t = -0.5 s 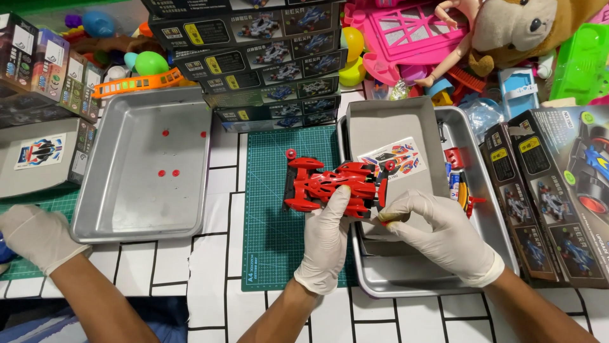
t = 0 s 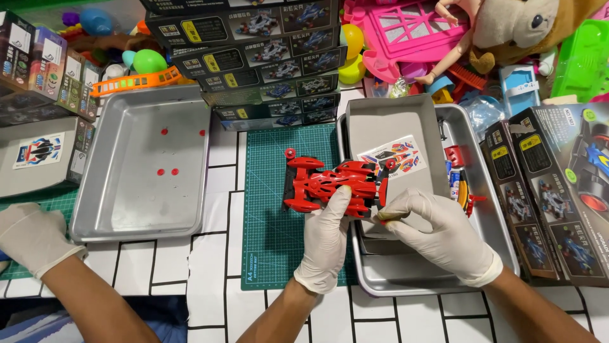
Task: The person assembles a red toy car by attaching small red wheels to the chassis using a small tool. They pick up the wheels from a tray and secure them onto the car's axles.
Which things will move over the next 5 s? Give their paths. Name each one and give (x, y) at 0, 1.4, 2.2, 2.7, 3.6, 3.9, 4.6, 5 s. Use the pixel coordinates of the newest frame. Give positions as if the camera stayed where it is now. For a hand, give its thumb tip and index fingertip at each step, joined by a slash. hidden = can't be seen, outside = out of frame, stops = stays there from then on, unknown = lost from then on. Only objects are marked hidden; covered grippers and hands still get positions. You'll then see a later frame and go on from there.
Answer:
red toy car: (332, 187) (322, 181) (292, 193) (295, 192) (325, 177) (337, 192) (373, 224) (375, 231)
left hand: (350, 185)/(339, 169) (338, 180)/(341, 173) (311, 201)/(299, 188) (313, 200)/(299, 187) (328, 174)/(338, 162) (332, 175)/(351, 174) (380, 210)/(384, 201) (384, 219)/(386, 216)
right hand: (387, 224)/(381, 216) (433, 187)/(425, 174) (398, 262)/(387, 232) (382, 261)/(380, 247) (403, 217)/(394, 200) (380, 197)/(372, 183) (418, 156)/(417, 140) (362, 179)/(354, 176)

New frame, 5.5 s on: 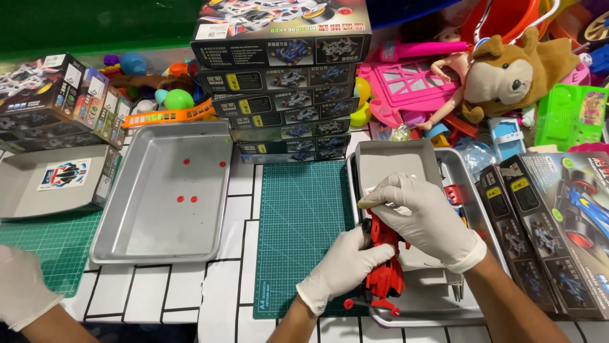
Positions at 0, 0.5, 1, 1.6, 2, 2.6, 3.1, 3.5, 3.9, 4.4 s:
red toy car: (383, 259) (386, 262) (385, 260) (378, 245) (324, 207) (344, 213) (375, 240) (387, 249) stops
small red roller wheel: hidden hidden hidden (357, 200) (282, 181) (306, 179) (351, 190) (371, 199) hidden hidden
left hand: (390, 249)/(390, 249) (398, 255)/(394, 254) (395, 253)/(378, 262) (386, 233)/(393, 224) (314, 196)/(313, 189) (339, 200)/(324, 183) (383, 226)/(374, 193) (395, 245)/(382, 199) stops
right hand: (369, 206)/(362, 207) (387, 211)/(376, 211) (380, 212)/(367, 208) (413, 195)/(406, 169) (393, 261)/(388, 255) (390, 254)/(390, 247) (385, 195)/(381, 188) (372, 200)/(370, 198) stops

